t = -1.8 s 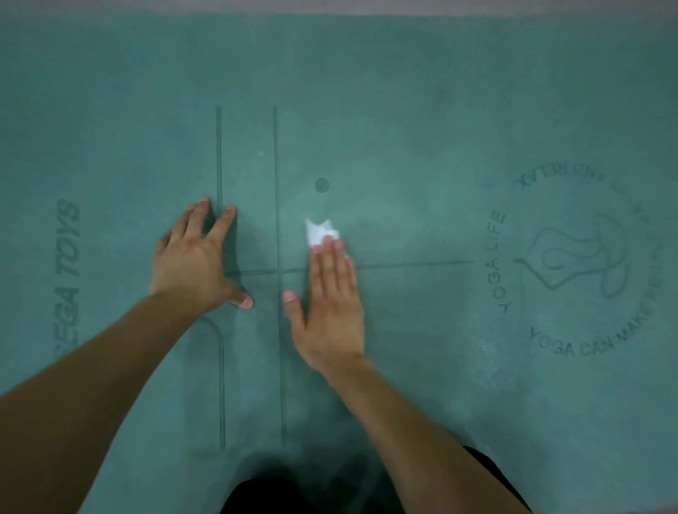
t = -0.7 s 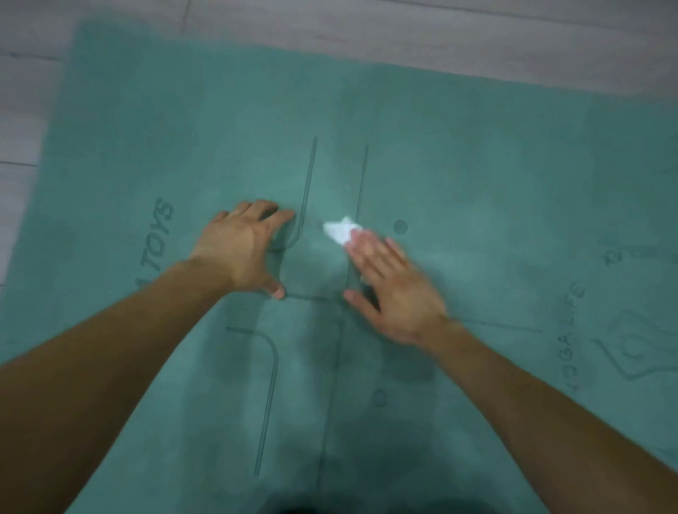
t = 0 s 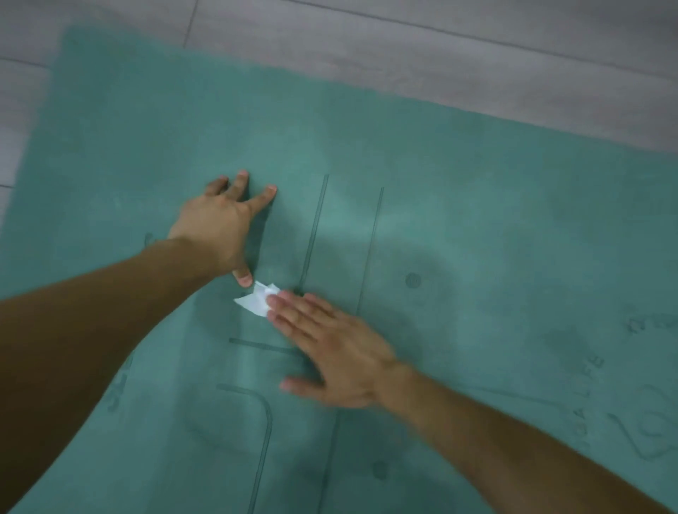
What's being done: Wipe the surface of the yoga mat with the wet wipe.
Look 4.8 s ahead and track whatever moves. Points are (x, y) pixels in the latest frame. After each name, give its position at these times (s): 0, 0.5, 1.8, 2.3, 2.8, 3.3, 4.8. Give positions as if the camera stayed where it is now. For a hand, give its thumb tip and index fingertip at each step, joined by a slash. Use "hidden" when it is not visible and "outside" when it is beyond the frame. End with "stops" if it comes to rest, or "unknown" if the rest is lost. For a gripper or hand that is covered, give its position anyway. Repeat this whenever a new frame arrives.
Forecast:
white wet wipe: (261, 300) (363, 176) (321, 134) (324, 110) (299, 91) (282, 108) (313, 92)
left hand: (258, 292)/(277, 176) (258, 291)/(279, 175) (272, 230)/(289, 112) (272, 229)/(290, 110) (272, 228)/(291, 108) (271, 229)/(287, 122) (149, 91)/(164, 66)
right hand: (284, 368)/(279, 297) (360, 233)/(376, 182) (337, 170)/(342, 128) (317, 142)/(347, 103) (301, 116)/(316, 79) (286, 132)/(297, 101) (285, 118)/(336, 85)

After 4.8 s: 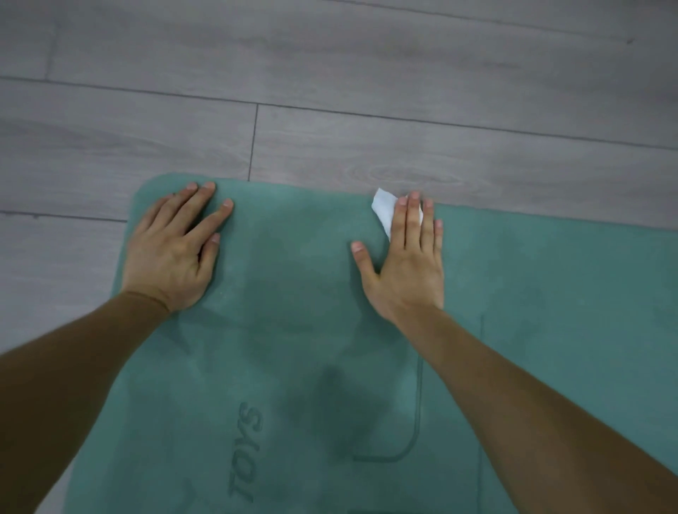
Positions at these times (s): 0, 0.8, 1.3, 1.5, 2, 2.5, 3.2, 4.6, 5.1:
white wet wipe: (391, 212) (396, 208) (333, 195) (416, 198) (436, 202) (452, 203) (395, 240) (422, 307) (482, 346)
left hand: (215, 232)/(225, 199) (313, 327)/(305, 284) (311, 329)/(299, 289) (312, 330)/(304, 285) (311, 329)/(304, 285) (310, 328)/(302, 285) (305, 328)/(293, 281) (299, 323)/(294, 282) (300, 321)/(296, 284)
right hand: (363, 243)/(413, 201) (358, 252)/(389, 207) (295, 250)/(322, 201) (386, 244)/(400, 203) (400, 239)/(429, 203) (414, 239)/(443, 204) (392, 280)/(392, 236) (404, 352)/(419, 304) (441, 379)/(475, 335)

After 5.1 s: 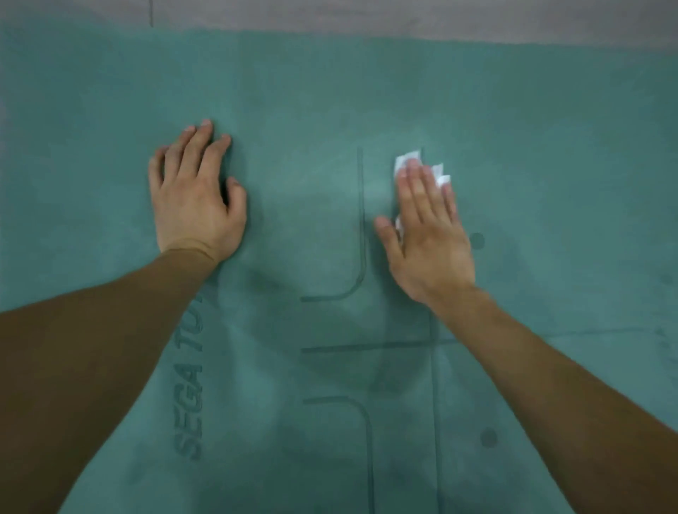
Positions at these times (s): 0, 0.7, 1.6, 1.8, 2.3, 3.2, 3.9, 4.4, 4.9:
white wet wipe: (420, 174) (292, 275) (299, 309) (426, 287) (312, 259) (141, 251) (320, 77) (211, 96) (84, 83)
left hand: (230, 177)/(220, 137) (219, 318)/(219, 287) (219, 318)/(218, 287) (220, 316)/(219, 285) (101, 290)/(88, 258) (102, 295)/(93, 260) (107, 296)/(97, 261) (101, 268)/(99, 256) (108, 236)/(77, 187)
right hand: (383, 215)/(414, 169) (261, 343)/(277, 279) (248, 377)/(285, 314) (387, 335)/(413, 287) (284, 315)/(304, 257) (158, 308)/(131, 254) (272, 112)/(318, 74) (162, 149)/(201, 96) (65, 151)/(80, 93)

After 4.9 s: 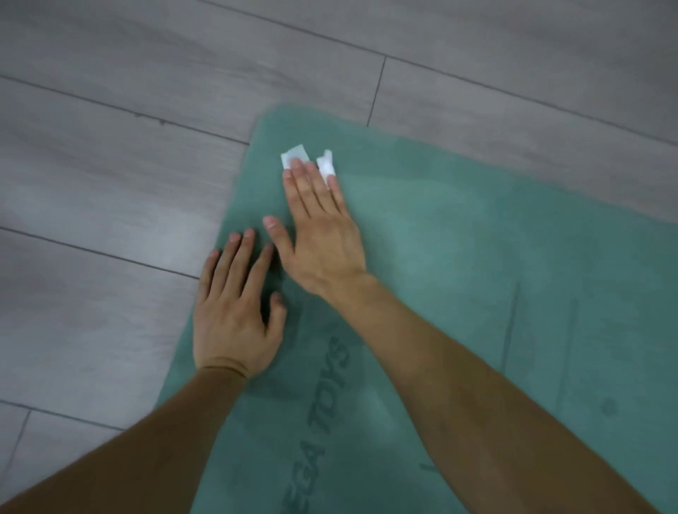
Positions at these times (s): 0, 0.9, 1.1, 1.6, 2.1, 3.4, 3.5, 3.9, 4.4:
white wet wipe: (308, 165) (409, 129) (340, 102) (304, 98) (259, 120) (387, 191) (348, 225) (317, 317) (277, 237)
left hand: (271, 292)/(262, 243) (272, 294)/(261, 245) (272, 294)/(260, 244) (272, 293)/(262, 244) (275, 293)/(263, 244) (271, 288)/(261, 242) (269, 287)/(262, 241) (234, 327)/(226, 296) (212, 376)/(206, 331)
right hand: (272, 217)/(297, 168) (349, 153)/(405, 127) (299, 142)/(335, 104) (262, 141)/(295, 102) (253, 176)/(255, 127) (371, 233)/(379, 184) (325, 292)/(335, 233) (326, 321)/(330, 269) (292, 251)/(293, 212)

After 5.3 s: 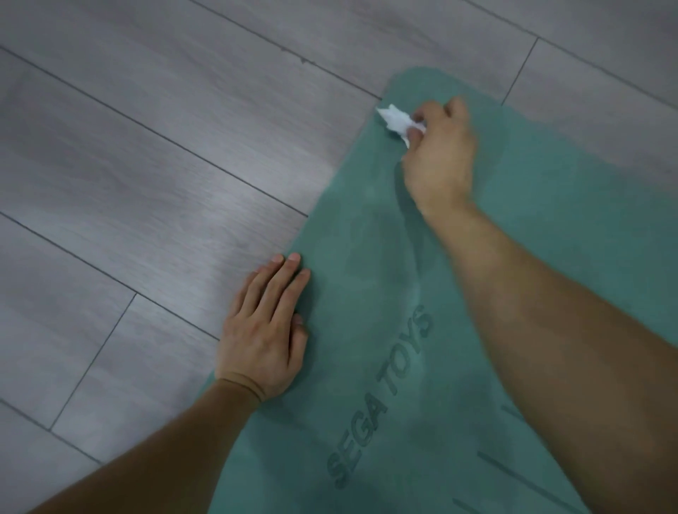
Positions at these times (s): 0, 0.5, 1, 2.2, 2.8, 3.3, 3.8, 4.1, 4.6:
white wet wipe: (402, 124) (294, 237) (383, 117) (380, 252) (459, 266) (441, 340) (353, 440) (353, 409) (287, 442)
left hand: (297, 313)/(301, 266) (297, 313)/(299, 269) (302, 319)/(313, 273) (298, 319)/(313, 275) (298, 318)/(313, 274) (297, 315)/(312, 273) (302, 329)/(310, 279) (254, 455)/(235, 346) (233, 490)/(230, 359)
right hand: (423, 133)/(422, 122) (322, 243)/(314, 236) (401, 115)/(396, 113) (400, 268)/(399, 262) (486, 270)/(479, 251) (451, 366)/(455, 342) (373, 453)/(364, 422) (366, 429)/(365, 406) (309, 461)/(303, 433)

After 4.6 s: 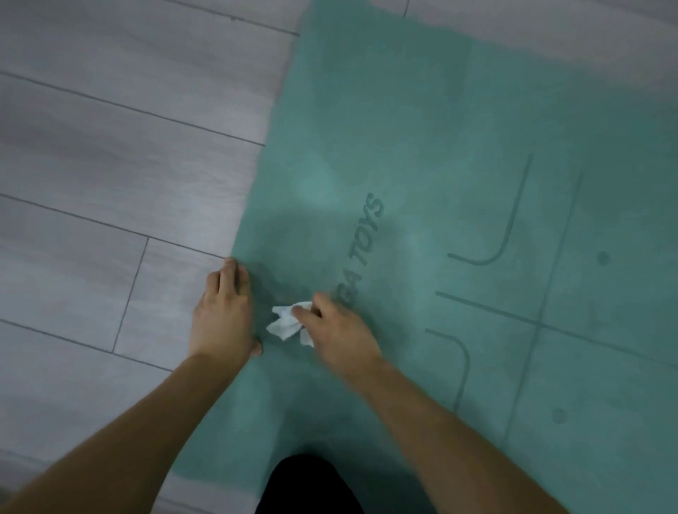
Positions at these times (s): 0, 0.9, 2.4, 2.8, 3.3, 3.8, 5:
white wet wipe: (292, 321) (432, 297) (418, 267) (459, 276) (456, 273) (455, 286) (396, 391)
left hand: (261, 366)/(235, 274) (396, 339)/(385, 238) (392, 345)/(400, 244) (397, 342)/(406, 236) (396, 342)/(402, 237) (395, 338)/(404, 236) (306, 383)/(305, 340)
right hand: (313, 332)/(302, 312) (448, 315)/(443, 294) (431, 278)/(432, 260) (477, 287)/(467, 265) (471, 287)/(469, 276) (471, 300)/(467, 289) (406, 406)/(409, 386)

